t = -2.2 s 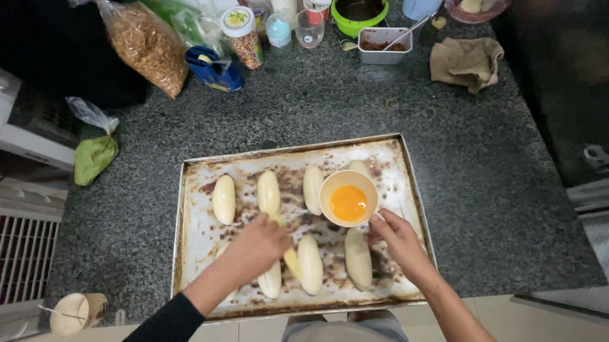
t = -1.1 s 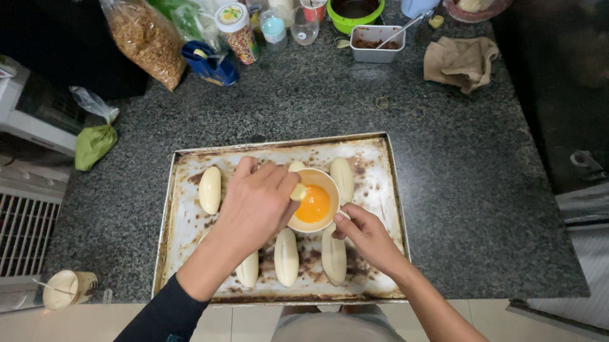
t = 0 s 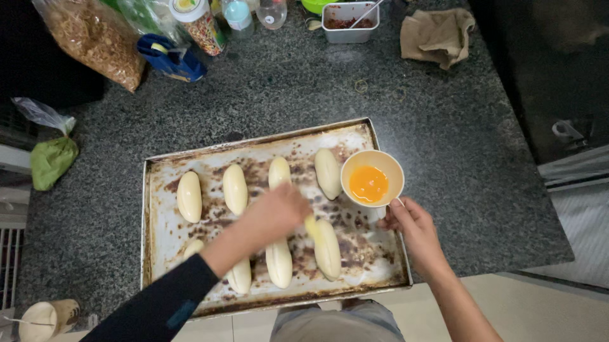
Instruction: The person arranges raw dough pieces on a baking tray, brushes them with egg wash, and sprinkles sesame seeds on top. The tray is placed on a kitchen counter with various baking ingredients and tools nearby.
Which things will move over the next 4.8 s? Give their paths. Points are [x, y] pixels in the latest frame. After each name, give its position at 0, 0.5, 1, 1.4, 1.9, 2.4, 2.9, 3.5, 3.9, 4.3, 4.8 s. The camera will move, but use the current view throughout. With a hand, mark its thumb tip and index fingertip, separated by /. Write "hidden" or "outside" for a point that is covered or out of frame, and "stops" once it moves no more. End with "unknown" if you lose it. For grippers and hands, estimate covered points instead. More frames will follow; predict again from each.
beige cup of egg wash: [372, 179] [358, 178] [350, 179] [354, 183] [362, 188] [357, 188] [345, 198] [364, 192] [423, 178] [435, 174] [422, 176]
yellow and green pastry brush: [299, 206] [274, 221] [272, 240] [280, 179] [296, 170] [297, 168] [340, 181] [374, 189] [364, 149] [367, 231] [359, 234]
left hand: [292, 219]/[292, 217] [266, 226]/[274, 219] [264, 248]/[280, 235] [274, 180]/[282, 178] [290, 175]/[291, 172] [305, 173]/[306, 169] [349, 184]/[336, 188] [364, 199]/[373, 178] [365, 157]/[363, 155] [366, 233]/[362, 230] [354, 234]/[354, 231]
right hand: [396, 203]/[386, 214] [380, 201]/[372, 213] [371, 202]/[363, 214] [377, 208]/[366, 214] [386, 212]/[378, 224] [384, 209]/[378, 224] [374, 216]/[369, 226] [393, 209]/[387, 221] [451, 203]/[440, 213] [461, 198]/[449, 209] [446, 200]/[435, 212]

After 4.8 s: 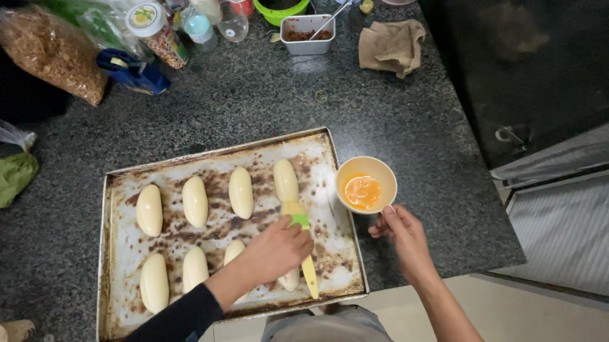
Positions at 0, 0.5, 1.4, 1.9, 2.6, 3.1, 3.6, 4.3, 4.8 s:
beige cup of egg wash: [366, 185] [354, 190] [362, 196] [365, 197] [335, 200] [268, 225] [195, 260] [209, 271] [202, 282]
yellow and green pastry brush: [304, 245] [283, 236] [303, 189] [310, 213] [270, 195] [232, 223] [143, 296] [140, 298] [130, 320]
left hand: [298, 245]/[299, 243] [277, 244]/[288, 229] [291, 201]/[302, 189] [302, 219]/[301, 218] [285, 201]/[286, 196] [241, 226]/[229, 231] [138, 306]/[128, 283] [129, 299]/[129, 301] [119, 329]/[124, 322]
right hand: [388, 209]/[380, 221] [377, 213]/[368, 223] [385, 221]/[376, 231] [388, 221]/[380, 232] [361, 221]/[356, 234] [297, 239]/[292, 246] [223, 271]/[225, 278] [231, 299]/[229, 307] [224, 308]/[224, 320]

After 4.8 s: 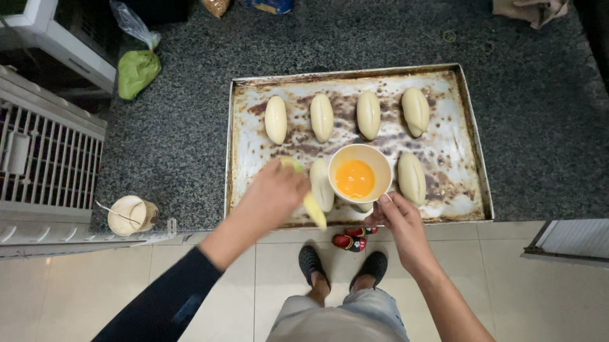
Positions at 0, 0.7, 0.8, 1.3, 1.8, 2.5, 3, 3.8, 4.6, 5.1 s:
beige cup of egg wash: [360, 174] [339, 178] [342, 178] [358, 182] [366, 182] [363, 189] [363, 193] [408, 180] [419, 185] [401, 183]
yellow and green pastry brush: [304, 190] [256, 205] [261, 227] [290, 155] [301, 196] [341, 173] [369, 175] [362, 156] [352, 191] [306, 174]
left hand: [294, 196]/[297, 191] [256, 211]/[265, 198] [260, 234]/[272, 222] [287, 167]/[291, 159] [290, 202]/[295, 199] [351, 181]/[350, 175] [379, 178]/[364, 183] [365, 164]/[361, 163] [347, 190]/[349, 188] [311, 179]/[314, 171]
right hand: [384, 197]/[377, 211] [365, 200]/[360, 214] [367, 201]/[362, 214] [381, 205]/[375, 219] [391, 206]/[385, 219] [395, 208]/[389, 221] [397, 209]/[387, 215] [439, 201]/[430, 212] [447, 210]/[439, 223] [429, 208]/[422, 220]

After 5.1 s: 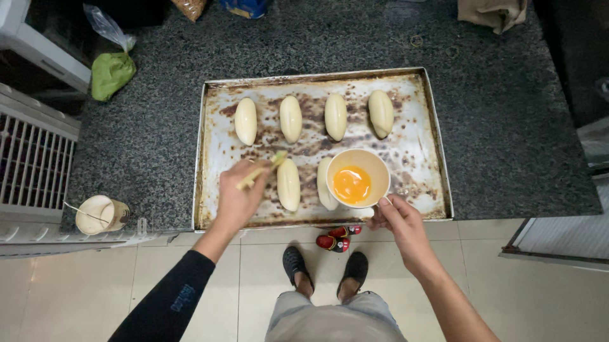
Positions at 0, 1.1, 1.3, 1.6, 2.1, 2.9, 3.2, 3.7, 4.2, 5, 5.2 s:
beige cup of egg wash: [358, 179] [374, 177] [374, 179] [381, 183] [379, 190] [365, 202] [369, 203] [393, 190] [444, 183] [411, 180] [400, 178]
yellow and green pastry brush: [263, 170] [302, 240] [311, 178] [309, 236] [320, 222] [373, 192] [383, 195] [393, 163] [364, 202] [336, 214] [310, 169]
left hand: [267, 174]/[270, 167] [299, 240]/[298, 238] [301, 182]/[312, 172] [306, 238]/[301, 238] [314, 223]/[311, 221] [385, 192]/[377, 193] [392, 197]/[381, 198] [405, 168]/[404, 162] [363, 207]/[360, 205] [327, 220]/[339, 211] [316, 174]/[317, 168]
right hand: [383, 202]/[377, 215] [397, 201]/[391, 213] [397, 204]/[391, 217] [405, 206]/[399, 220] [405, 211]/[400, 225] [397, 216]/[389, 224] [401, 216]/[392, 224] [425, 208]/[420, 220] [469, 210]/[459, 221] [435, 205]/[427, 216] [427, 202]/[420, 215]

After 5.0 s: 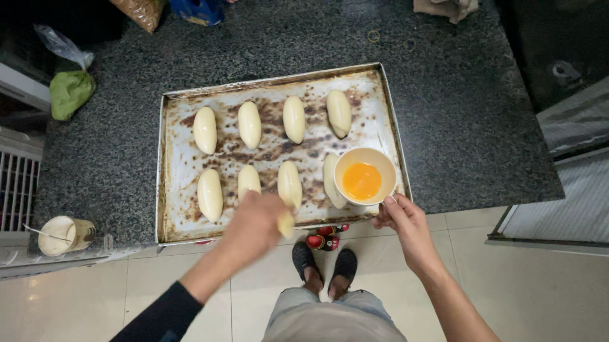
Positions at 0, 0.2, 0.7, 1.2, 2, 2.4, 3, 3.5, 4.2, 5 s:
beige cup of egg wash: [364, 177] [356, 175] [360, 173] [369, 178] [370, 173] [362, 177] [370, 174] [429, 156] [423, 167] [415, 169]
yellow and green pastry brush: [285, 218] [259, 174] [292, 201] [293, 247] [324, 168] [353, 154] [380, 171] [370, 164] [359, 189] [338, 237]
left hand: [277, 224]/[288, 214] [263, 178]/[263, 172] [288, 209]/[285, 206] [286, 249]/[288, 243] [351, 181]/[357, 169] [401, 153]/[389, 158] [412, 178]/[419, 155] [385, 161]/[387, 160] [369, 186]/[369, 184] [342, 244]/[357, 231]
right hand: [388, 200]/[382, 212] [380, 198]/[375, 211] [379, 197]/[374, 210] [388, 202]/[380, 214] [410, 189]/[406, 204] [410, 190]/[403, 201] [420, 186]/[412, 198] [473, 178]/[464, 188] [465, 188]/[456, 201] [447, 189]/[439, 203]

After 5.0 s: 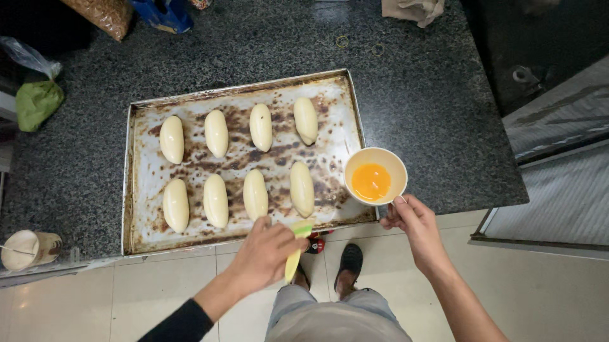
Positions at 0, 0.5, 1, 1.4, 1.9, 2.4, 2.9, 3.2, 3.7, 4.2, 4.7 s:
beige cup of egg wash: [375, 177] [380, 178] [388, 177] [395, 173] [400, 176] [443, 174] [441, 167] [439, 163] [439, 163] [439, 163] hidden
yellow and green pastry brush: [296, 248] [312, 198] [317, 176] [309, 176] [316, 208] [430, 164] [431, 169] [443, 156] stops
left hand: [290, 258]/[304, 245] [305, 197]/[316, 190] [315, 180]/[319, 177] [317, 192]/[328, 177] [339, 215]/[349, 199] [480, 175]/[491, 153] [460, 194]/[484, 167] [430, 185]/[471, 158] [242, 183]/[223, 154] [171, 88]/[160, 57] outside
right hand: [398, 199]/[392, 213] [405, 200]/[396, 213] [415, 197]/[408, 210] [421, 192]/[414, 205] [429, 192]/[422, 206] [468, 190]/[458, 201] [472, 183]/[460, 193] [498, 167]/[512, 164] [357, 91]/[354, 85] [335, 29]/[339, 15] outside

